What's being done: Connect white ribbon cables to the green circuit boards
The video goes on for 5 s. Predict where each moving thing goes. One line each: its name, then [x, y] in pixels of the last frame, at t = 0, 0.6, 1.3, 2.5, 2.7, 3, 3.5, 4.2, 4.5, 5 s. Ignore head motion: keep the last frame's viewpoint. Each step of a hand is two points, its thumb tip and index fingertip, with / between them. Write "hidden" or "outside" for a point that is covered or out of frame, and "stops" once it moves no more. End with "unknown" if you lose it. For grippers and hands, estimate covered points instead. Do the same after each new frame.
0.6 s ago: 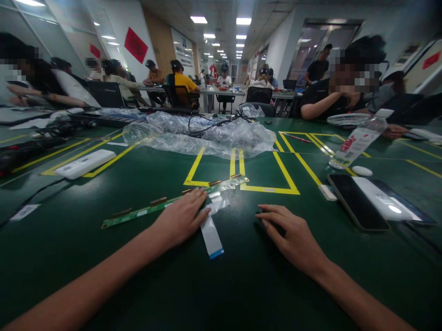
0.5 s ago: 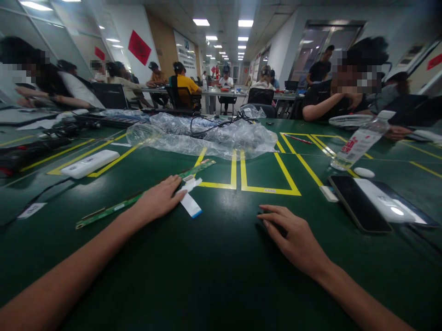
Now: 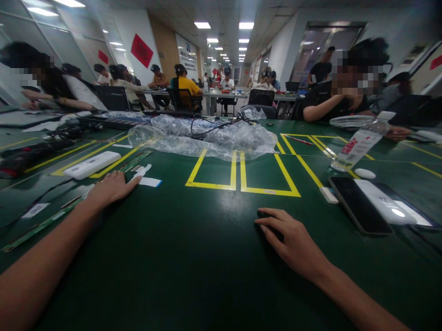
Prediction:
long green circuit board: [93, 190] [93, 187] [113, 186] [209, 220] [209, 220] [209, 219] [207, 221] [171, 197] [111, 189] [91, 191]
white ribbon cable with blue tip: [144, 179] [220, 254] [220, 268] [221, 271] [218, 270] [221, 269] [221, 267] [204, 219] [153, 184] [142, 182]
left hand: [142, 174]/[125, 177] [218, 237]/[215, 197] [157, 178]/[147, 172] [231, 233]/[236, 227] [232, 233]/[235, 227] [231, 233]/[236, 227] [231, 230]/[233, 230] [207, 205]/[201, 190] [153, 179]/[145, 178] [141, 175]/[123, 177]
right hand: [265, 229]/[254, 223] [263, 231]/[251, 222] [257, 253]/[243, 235] [254, 237]/[245, 227] [253, 235]/[245, 227] [252, 232]/[246, 225] [252, 231]/[247, 224] [262, 228]/[253, 224] [262, 230]/[252, 226] [261, 231]/[251, 228]

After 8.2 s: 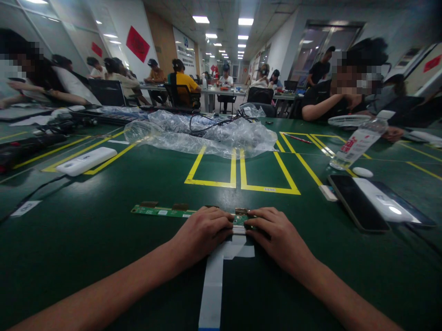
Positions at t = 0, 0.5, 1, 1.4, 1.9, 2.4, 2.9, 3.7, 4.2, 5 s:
long green circuit board: [209, 215] [209, 215] [209, 217] [210, 217] [209, 215] [210, 215] [210, 214] [210, 215] [209, 217] [184, 202]
white ribbon cable with blue tip: [215, 268] [213, 267] [212, 266] [212, 265] [212, 265] [210, 265] [208, 265] [210, 265] [211, 266] [210, 236]
left hand: [232, 231]/[235, 229] [229, 230]/[235, 230] [228, 230]/[234, 230] [228, 229]/[233, 230] [228, 231]/[237, 229] [225, 230]/[236, 228] [222, 231]/[235, 225] [227, 230]/[233, 228] [227, 229]/[233, 229] [213, 215]/[215, 197]
right hand: [250, 231]/[244, 224] [249, 231]/[244, 221] [249, 230]/[243, 219] [248, 229]/[242, 220] [249, 228]/[241, 222] [248, 233]/[236, 225] [247, 248]/[234, 229] [249, 231]/[240, 221] [248, 229]/[243, 226] [261, 227]/[251, 220]

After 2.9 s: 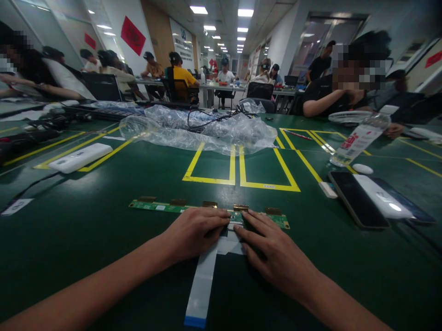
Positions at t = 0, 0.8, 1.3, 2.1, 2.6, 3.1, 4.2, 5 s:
long green circuit board: [208, 212] [208, 213] [207, 215] [182, 200] [128, 190] [84, 182] [95, 184] [210, 214]
white ribbon cable with blue tip: [207, 264] [209, 264] [210, 264] [208, 234] [174, 204] [150, 184] [217, 266] [215, 266]
left hand: [221, 229]/[234, 223] [226, 228]/[232, 226] [226, 227]/[232, 227] [212, 213]/[213, 195] unknown
right hand: [246, 247]/[233, 227] [248, 229]/[239, 219] [247, 227]/[242, 224] [261, 225]/[250, 218] [264, 228]/[252, 222] [262, 229]/[250, 224] [254, 244]/[240, 227] [251, 246]/[237, 227]

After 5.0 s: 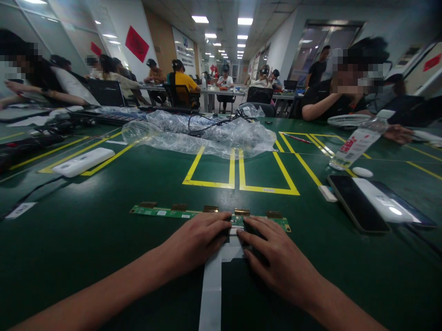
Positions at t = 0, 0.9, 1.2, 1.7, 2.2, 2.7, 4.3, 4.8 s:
long green circuit board: [209, 218] [206, 218] [206, 217] [207, 218] [198, 212] [123, 193] hidden [174, 199]
white ribbon cable with blue tip: [213, 270] [211, 268] [210, 267] [212, 268] [220, 259] [166, 189] [218, 266] [218, 270]
left hand: [224, 238]/[236, 225] [228, 230]/[230, 231] [227, 230]/[230, 231] [228, 230]/[230, 231] [226, 235]/[233, 211] [164, 182]/[159, 175] unknown
right hand: [249, 250]/[236, 231] [247, 231]/[238, 227] [248, 230]/[240, 226] [248, 230]/[241, 227] [255, 227]/[244, 219] [260, 234]/[248, 226] [256, 250]/[240, 231] [254, 249]/[240, 231]

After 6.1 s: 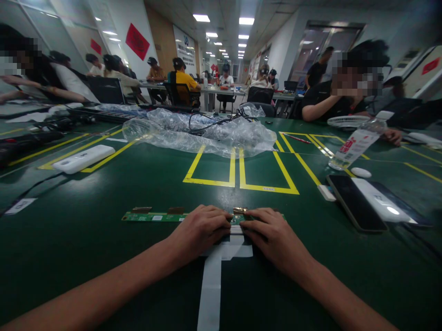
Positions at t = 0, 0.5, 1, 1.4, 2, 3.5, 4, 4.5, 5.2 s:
long green circuit board: [204, 218] [204, 218] [202, 219] [166, 197] [91, 186] [119, 180] [209, 209] stops
white ribbon cable with blue tip: [213, 270] [213, 270] [216, 270] [201, 217] [142, 178] [208, 259] [209, 262] [207, 262] [204, 260]
left hand: [227, 230]/[232, 229] [227, 230]/[231, 230] [232, 242]/[240, 224] [203, 203]/[201, 187] [140, 172]/[125, 170] [165, 179]/[158, 169] [214, 251]/[241, 225] [224, 229]/[232, 221] [225, 226]/[232, 228]
right hand: [248, 229]/[239, 224] [248, 228]/[241, 225] [248, 226]/[241, 223] [261, 226]/[250, 221] [259, 231]/[248, 229] [252, 244]/[238, 229] [251, 247]/[237, 227] [251, 235]/[239, 223] [244, 228]/[239, 223]

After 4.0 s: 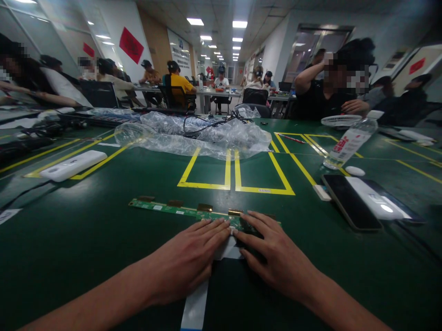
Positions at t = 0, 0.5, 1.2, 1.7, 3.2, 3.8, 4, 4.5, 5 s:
long green circuit board: [204, 214] [203, 216] [203, 216] [202, 215] [202, 230] stops
white ribbon cable with blue tip: [203, 270] [201, 270] [199, 268] [197, 267] [203, 287] [202, 286] [203, 286] [203, 285] [210, 285]
left hand: [209, 258]/[236, 230] [219, 234]/[227, 226] [220, 232]/[227, 233] [219, 231]/[225, 233] [216, 242]/[228, 241] [222, 246]/[227, 244] [222, 244]/[225, 245] [222, 245]/[225, 246] [225, 254]/[236, 240]
right hand: [246, 252]/[233, 232] [246, 239]/[234, 228] [240, 232]/[234, 228] [240, 232]/[235, 227] [252, 262]/[227, 247] [247, 246]/[236, 237] [246, 245]/[236, 239] [244, 244]/[236, 243] [245, 239]/[237, 237]

